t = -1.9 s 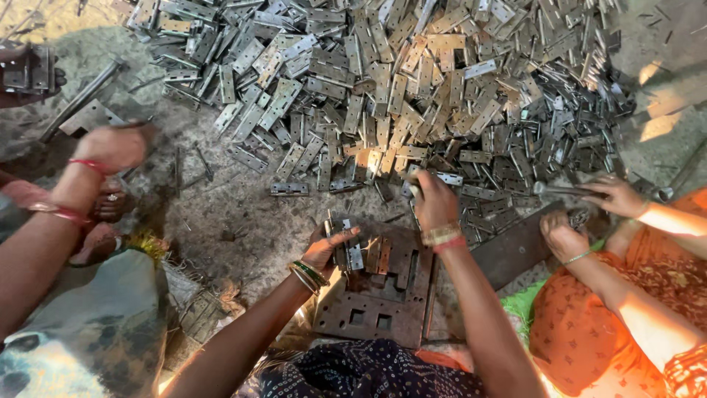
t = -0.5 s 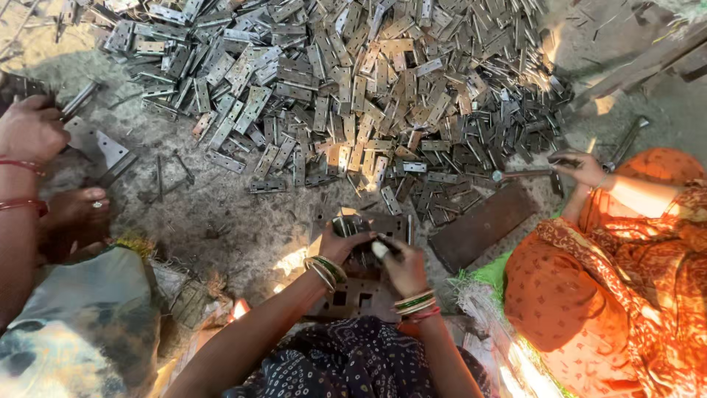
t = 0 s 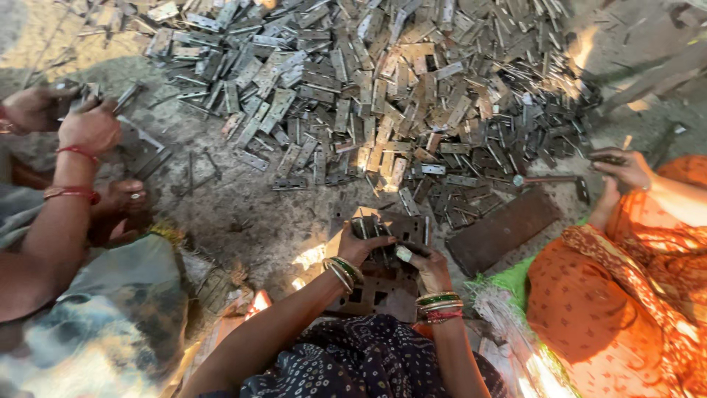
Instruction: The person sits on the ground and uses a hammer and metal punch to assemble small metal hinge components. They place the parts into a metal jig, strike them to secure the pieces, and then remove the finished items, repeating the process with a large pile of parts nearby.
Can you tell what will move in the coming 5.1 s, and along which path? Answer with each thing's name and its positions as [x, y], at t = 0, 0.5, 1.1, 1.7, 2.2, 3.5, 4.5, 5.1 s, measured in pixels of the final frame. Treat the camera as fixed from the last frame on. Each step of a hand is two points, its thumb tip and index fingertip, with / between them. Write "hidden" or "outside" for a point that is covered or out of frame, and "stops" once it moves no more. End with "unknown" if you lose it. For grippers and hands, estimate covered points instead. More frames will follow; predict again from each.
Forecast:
metal striking rod: [426, 232] [426, 232] [426, 232] [426, 232] [426, 232] [426, 232] [427, 247] [400, 229]
thick stack of metal hinges: [370, 231] [371, 225] [367, 214] [369, 223] [350, 226] [349, 232] [393, 234] [389, 232]
left hand: [391, 238]/[365, 217] [393, 235]/[359, 215] [390, 222]/[355, 197] [379, 232]/[363, 216] [363, 229]/[363, 223] [359, 220]/[356, 223] [406, 244]/[400, 221] [400, 242]/[397, 216]
right hand: [403, 251]/[401, 244] [405, 248]/[404, 242] [399, 235]/[399, 220] [410, 244]/[413, 229] [406, 236]/[409, 214] [399, 238]/[403, 230] [426, 289]/[433, 279] [405, 269]/[413, 267]

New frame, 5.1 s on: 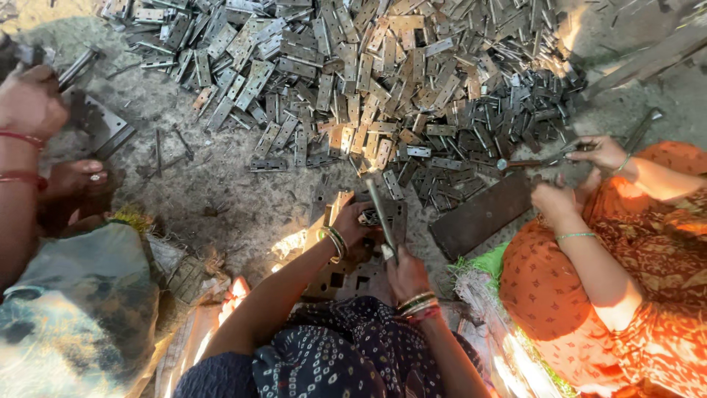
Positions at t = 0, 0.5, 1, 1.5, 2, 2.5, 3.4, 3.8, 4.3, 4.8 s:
metal striking rod: [381, 217] [372, 211] [408, 204] [373, 212] [387, 210] [410, 208] [394, 211] [421, 222] hidden hidden
thick stack of metal hinges: [371, 217] [364, 215] [371, 214] [365, 213] [369, 210] [372, 212] [373, 212] [350, 218] outside hidden
left hand: [382, 227]/[380, 200] [384, 225]/[386, 202] [385, 226]/[384, 204] [380, 222]/[384, 202] [387, 222]/[387, 195] [388, 224]/[386, 201] [387, 221]/[384, 195] [362, 222]/[356, 209] outside unknown
right hand: [386, 255]/[395, 252] [386, 257]/[391, 245] [401, 250]/[399, 241] [385, 255]/[394, 251] [389, 256]/[398, 244] [398, 245]/[407, 243] [397, 248]/[402, 243] [423, 257]/[432, 249] [414, 213]/[419, 194] [357, 242]/[358, 221]

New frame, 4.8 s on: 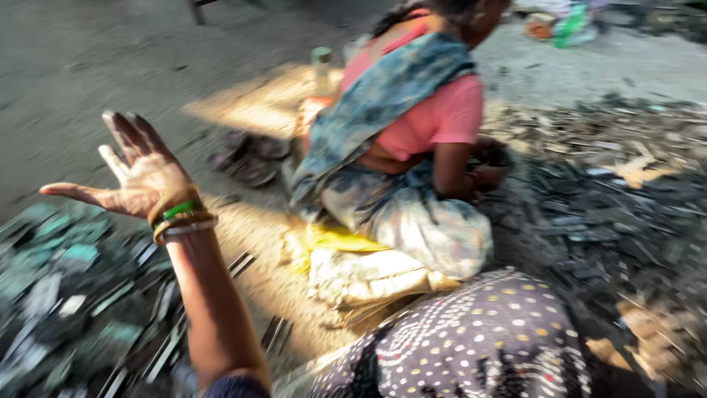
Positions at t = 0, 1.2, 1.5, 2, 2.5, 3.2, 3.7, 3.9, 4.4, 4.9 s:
small stack of metal hinges: hidden hidden hidden outside [594, 324] [560, 348] [576, 376] [581, 369] hidden hidden

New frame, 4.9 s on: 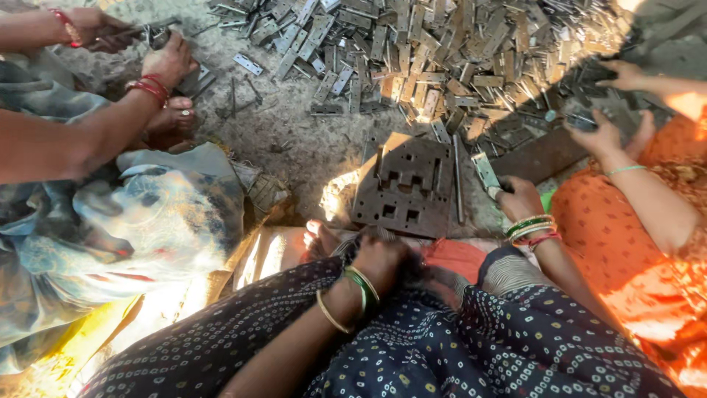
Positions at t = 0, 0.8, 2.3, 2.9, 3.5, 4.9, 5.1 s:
small stack of metal hinges: hidden [373, 186] [396, 184] [386, 191] [369, 187] [414, 137] [417, 156]
steel hinge: [485, 172] hidden [430, 178] [419, 176] [407, 175] stops
left hand: [397, 265]/[406, 250] [392, 188]/[387, 190] [411, 190]/[409, 184] [404, 193]/[399, 187] [389, 188]/[390, 187] [411, 142]/[414, 132] [411, 154]/[415, 153]
right hand: [493, 190]/[494, 180] [431, 179]/[436, 164] [423, 203]/[416, 199] [429, 208]/[423, 200] [439, 162]/[442, 154] [451, 216]/[465, 205] [452, 207]/[460, 209]

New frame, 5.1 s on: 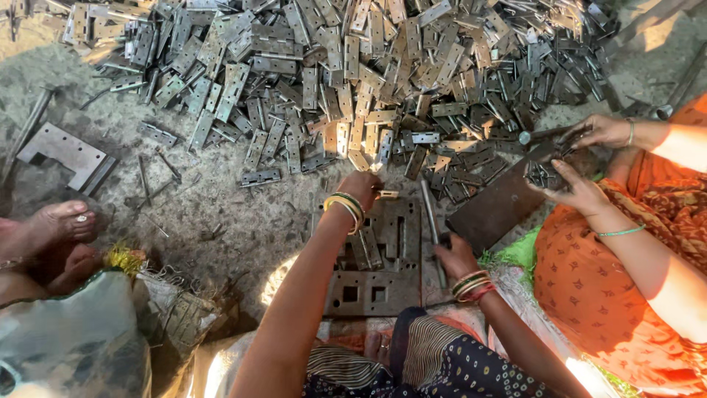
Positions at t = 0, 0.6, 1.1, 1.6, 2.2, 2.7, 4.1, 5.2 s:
metal striking rod: [431, 221] [390, 205] [413, 199] [413, 224] [424, 231] [411, 221] [424, 222] [365, 201]
small stack of metal hinges: [383, 193] [359, 175] [366, 184] [372, 186] [374, 188] [359, 181] [365, 238] [355, 204]
left hand: [376, 193]/[380, 190] [362, 202]/[371, 190] [370, 195]/[369, 178] [370, 197]/[369, 173] [368, 194]/[369, 167] [367, 198]/[368, 183] [368, 244]/[352, 233] [358, 212]/[359, 200]
right hand: [429, 245]/[438, 244] [390, 226]/[402, 240] [412, 235]/[417, 237] [421, 255]/[427, 240] [433, 257]/[438, 248] [429, 249]/[434, 239] [429, 243]/[438, 240] [393, 229]/[402, 224]

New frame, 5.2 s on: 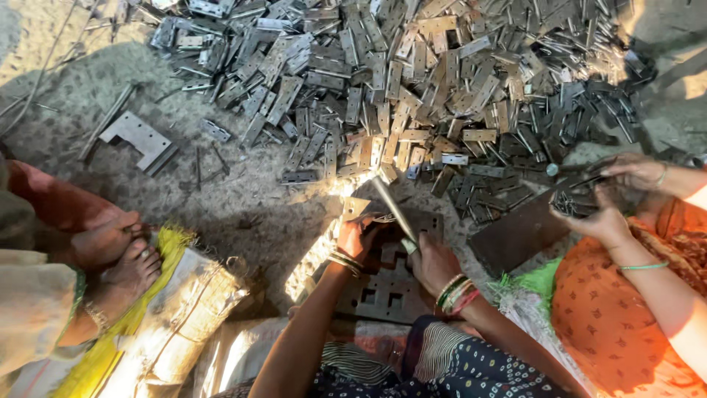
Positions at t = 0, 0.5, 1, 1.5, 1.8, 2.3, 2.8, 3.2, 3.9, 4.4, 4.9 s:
metal striking rod: [394, 210] [391, 214] [408, 201] [460, 219] [462, 224] [455, 221] [453, 201] [459, 204] stops
small stack of metal hinges: [379, 219] [378, 220] [382, 214] [358, 225] hidden hidden hidden hidden hidden hidden hidden
few steel hinge leaves: hidden hidden hidden hidden hidden hidden [330, 163] [402, 237] [359, 241] [371, 241] [347, 247]
left hand: [381, 227]/[383, 216] [381, 225]/[383, 215] [384, 221]/[382, 209] [372, 229]/[373, 221] [105, 380]/[90, 336] [336, 149]/[325, 147] [352, 156]/[348, 164] [403, 251]/[393, 229] [371, 240]/[372, 235] [368, 244]/[369, 236] [346, 241]/[351, 237]
right hand: [412, 247]/[422, 243] [405, 246]/[418, 237] [413, 239]/[423, 225] [459, 238]/[469, 242] [456, 240]/[465, 243] [459, 247]/[464, 246] [439, 240]/[442, 228] [420, 222]/[420, 206] [383, 255]/[381, 232] [393, 246]/[388, 239] [379, 163]/[392, 159]

